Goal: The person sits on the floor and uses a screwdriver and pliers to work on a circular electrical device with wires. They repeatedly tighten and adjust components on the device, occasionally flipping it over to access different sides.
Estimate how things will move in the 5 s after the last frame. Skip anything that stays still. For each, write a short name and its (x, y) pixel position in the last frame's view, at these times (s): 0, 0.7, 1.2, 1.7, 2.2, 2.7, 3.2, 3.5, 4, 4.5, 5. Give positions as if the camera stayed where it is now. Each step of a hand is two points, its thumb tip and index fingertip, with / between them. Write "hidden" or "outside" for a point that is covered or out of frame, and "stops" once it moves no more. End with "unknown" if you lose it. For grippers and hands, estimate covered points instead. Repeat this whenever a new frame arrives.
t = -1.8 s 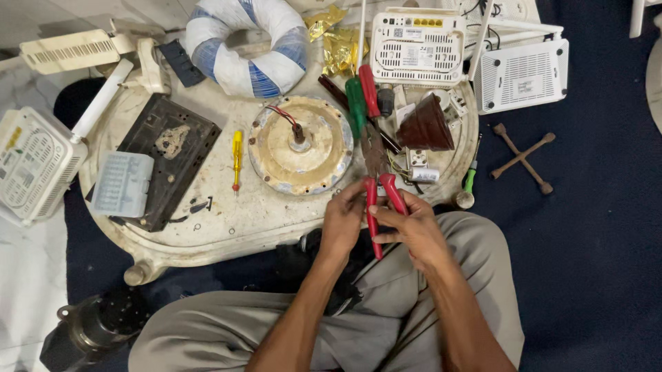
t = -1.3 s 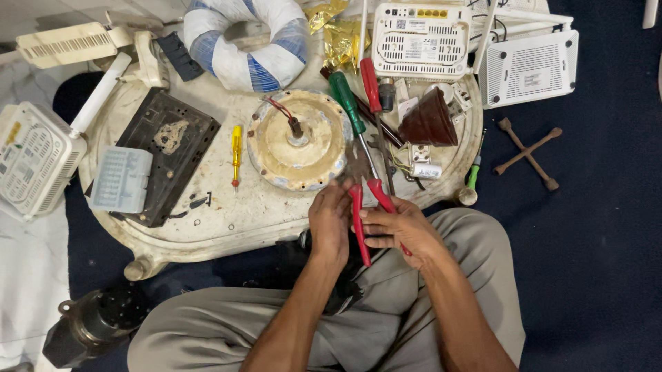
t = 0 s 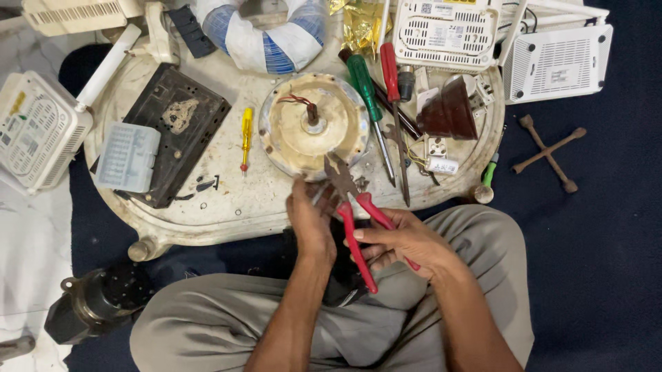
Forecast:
red-handled pliers: (353, 203) (339, 209) (328, 213) (325, 212) (323, 201) (319, 208) (323, 209) (326, 209) (326, 209) (331, 215) (340, 207)
round cream fan motor with wires: (314, 126) (313, 124) (313, 124) (310, 124) (306, 111) (307, 117) (315, 119) (315, 120) stops
left hand: (297, 178)/(314, 176) (292, 180)/(308, 182) (287, 167)/(303, 172) (285, 168)/(298, 172) (287, 157)/(302, 159) (272, 148)/(288, 162) (285, 149)/(294, 156) (316, 136)/(281, 101) (321, 105)/(311, 102) (322, 120)/(302, 88) (316, 116)/(290, 84)
right hand: (361, 232)/(354, 226) (346, 237)/(342, 231) (334, 237)/(322, 238) (337, 224)/(318, 240) (332, 209)/(312, 230) (322, 220)/(306, 241) (324, 228)/(309, 241) (329, 235)/(311, 247) (328, 230)/(323, 246) (338, 234)/(329, 252) (340, 232)/(330, 246)

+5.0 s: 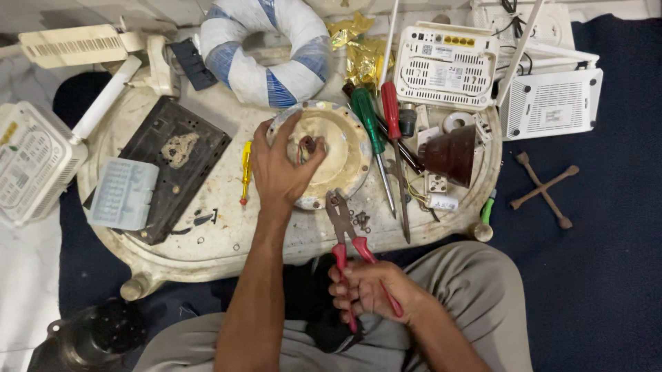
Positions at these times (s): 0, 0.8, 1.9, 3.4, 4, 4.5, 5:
red-handled pliers: (348, 242) (345, 252) (338, 253) (334, 249) (344, 245) (353, 245) (353, 249)
left hand: (324, 147)/(296, 113) (324, 158)/(310, 120) (326, 158)/(307, 121) (324, 151)/(297, 123) (327, 153)/(295, 123) (328, 155)/(300, 124) (327, 155)/(302, 124)
right hand: (348, 269)/(338, 282) (356, 275)/(331, 285) (340, 275)/(326, 294) (323, 268)/(311, 277) (335, 271)/(316, 277) (348, 262)/(330, 278) (353, 267)/(341, 277)

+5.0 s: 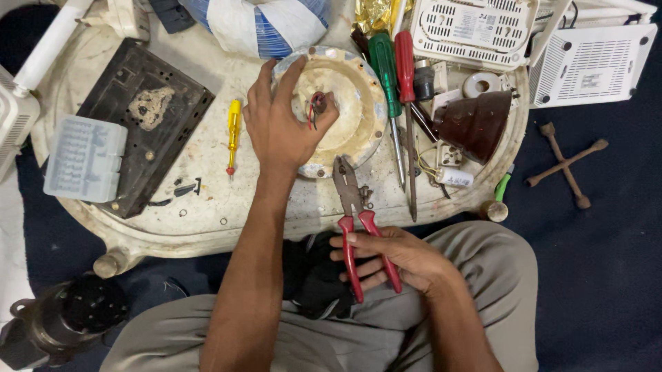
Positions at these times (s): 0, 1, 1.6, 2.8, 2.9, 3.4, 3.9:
left hand: (331, 101)/(300, 58) (331, 101)/(301, 58) (332, 99)/(304, 56) (340, 104)/(244, 69) (345, 143)/(276, 135) (343, 205)/(342, 190) (343, 208)/(340, 193)
right hand: (355, 235)/(340, 242) (346, 231)/(332, 236) (340, 230)/(318, 241) (353, 245)/(353, 206) (353, 246)/(372, 194) (364, 233)/(368, 212) (363, 222)/(367, 215)

